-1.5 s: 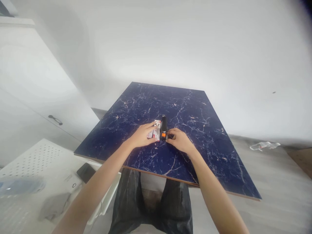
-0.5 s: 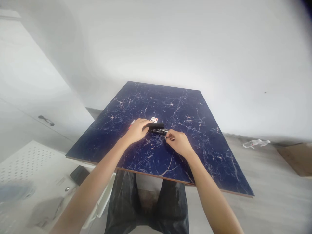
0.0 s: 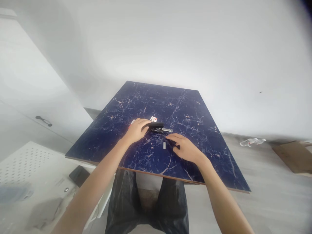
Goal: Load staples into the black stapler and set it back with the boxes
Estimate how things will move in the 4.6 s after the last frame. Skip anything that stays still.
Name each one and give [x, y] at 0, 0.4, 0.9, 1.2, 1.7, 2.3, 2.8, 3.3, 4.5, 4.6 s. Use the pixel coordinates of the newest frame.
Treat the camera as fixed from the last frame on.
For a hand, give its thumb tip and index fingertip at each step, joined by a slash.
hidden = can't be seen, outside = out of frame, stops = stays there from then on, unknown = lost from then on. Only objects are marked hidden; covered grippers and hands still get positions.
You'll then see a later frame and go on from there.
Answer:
silver strip of staples: [164, 146] [164, 146] [163, 140] [162, 137] [165, 136] [167, 128] hidden hidden [164, 128] [164, 128]
left hand: [147, 126]/[152, 122] [147, 127]/[152, 122] [147, 127]/[152, 122] [147, 127]/[152, 122] [147, 127]/[152, 122] [148, 127]/[152, 123] [147, 127]/[152, 122] [147, 127]/[151, 122] [165, 130]/[167, 128] [165, 130]/[166, 130]
right hand: [175, 146]/[164, 137] [166, 145]/[161, 140] [163, 138]/[161, 139] [165, 137]/[162, 138] [168, 136]/[167, 137] [170, 129]/[168, 129] [167, 130]/[164, 130] stops

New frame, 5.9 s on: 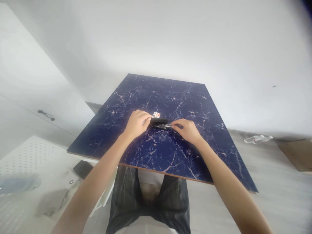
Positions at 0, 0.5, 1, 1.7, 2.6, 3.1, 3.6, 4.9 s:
black stapler with orange button: [158, 123] [159, 123] [159, 123] [159, 123] [159, 122] [159, 123] [162, 124] [168, 121]
red and white staple box: [135, 119] [135, 119] [135, 119] [135, 119] [135, 119] [135, 119] [135, 119] [146, 128]
left hand: [150, 118]/[153, 118] [171, 128]/[170, 126] [153, 117]/[154, 117] [151, 118]/[153, 120] [152, 124]/[155, 120] [152, 127]/[155, 117] [156, 129]/[158, 120] [146, 135]/[155, 125]
right hand: [173, 126]/[171, 125] [172, 128]/[170, 126] [174, 126]/[171, 125] [173, 127]/[170, 128] [170, 127]/[169, 123] [167, 132]/[168, 120] [165, 128]/[173, 116] [167, 119]/[170, 112]

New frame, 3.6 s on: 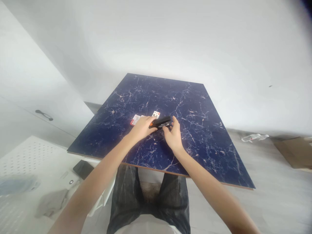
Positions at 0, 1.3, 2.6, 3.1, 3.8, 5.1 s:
black stapler with orange button: [162, 123] [168, 120] [166, 122] [166, 121] [167, 121] [208, 116]
red and white staple box: [136, 120] [147, 129] [158, 126] [159, 126] [159, 126] [201, 120]
small white printed staple box: [156, 114] [156, 114] [159, 115] [160, 116] [161, 116] [200, 112]
left hand: [156, 128]/[158, 120] [146, 134]/[155, 124] [160, 125]/[162, 116] [158, 135]/[163, 117] [159, 133]/[165, 119] [202, 127]/[204, 113]
right hand: [165, 127]/[173, 115] [167, 118]/[170, 111] [166, 119]/[167, 115] [170, 117]/[167, 115] [172, 117]/[167, 118] [210, 117]/[210, 115]

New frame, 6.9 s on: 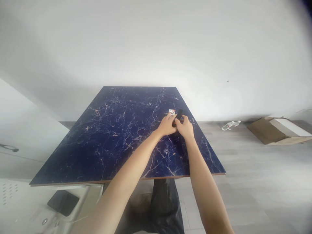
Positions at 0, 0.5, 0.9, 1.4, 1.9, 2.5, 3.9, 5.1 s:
black stapler with orange button: [177, 118] [177, 119] [177, 119] [177, 119] [177, 119] [179, 118] [178, 116] [99, 125]
red and white staple box: [126, 124] [81, 126] stops
left hand: [177, 127]/[179, 115] [142, 130]/[145, 125] [132, 139]/[133, 132] [132, 139]/[134, 132] [132, 139]/[134, 132] [143, 132]/[146, 125] [179, 125]/[177, 111] unknown
right hand: [176, 119]/[180, 116] [146, 132]/[144, 123] [135, 141]/[135, 133] [135, 141]/[135, 133] [135, 141]/[134, 134] [174, 117]/[183, 111] [179, 117]/[179, 113] [106, 127]/[105, 125]

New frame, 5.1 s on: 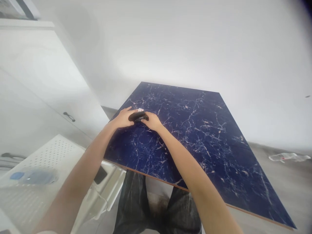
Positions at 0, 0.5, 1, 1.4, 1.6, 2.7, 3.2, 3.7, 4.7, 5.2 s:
red and white staple box: [127, 114] [127, 114] [127, 114] [127, 114] [127, 114] [127, 114] [127, 114] [129, 117] [135, 114] [134, 115]
right hand: [143, 120]/[143, 117] [143, 119]/[144, 118] [149, 119]/[147, 119] [152, 110]/[152, 109] [153, 112]/[152, 113] [152, 117]/[149, 114] [154, 111]/[152, 110] [137, 119]/[144, 107] [139, 120]/[143, 110] [140, 120]/[143, 112]

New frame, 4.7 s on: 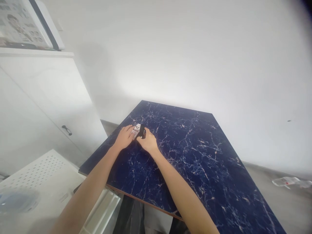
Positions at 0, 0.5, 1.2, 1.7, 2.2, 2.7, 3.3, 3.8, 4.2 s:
black stapler with orange button: [141, 131] [141, 132] [141, 134] [153, 141] [165, 158] [165, 154] stops
small white printed staple box: [138, 127] [137, 127] [136, 128] [147, 135] [160, 147] [161, 143] stops
silver strip of staples: hidden hidden hidden hidden [170, 165] [179, 159] [180, 159] stops
left hand: [134, 133]/[136, 128] [136, 135]/[138, 128] [135, 135]/[137, 127] [155, 151]/[152, 135] [165, 169]/[166, 149] [155, 152]/[160, 148] stops
right hand: [139, 138]/[143, 129] [139, 138]/[142, 130] [148, 136]/[145, 131] [159, 149]/[155, 143] [173, 167]/[170, 162] [183, 162]/[181, 161] [172, 161]/[171, 158] [179, 164]/[176, 159] [188, 160]/[186, 156]

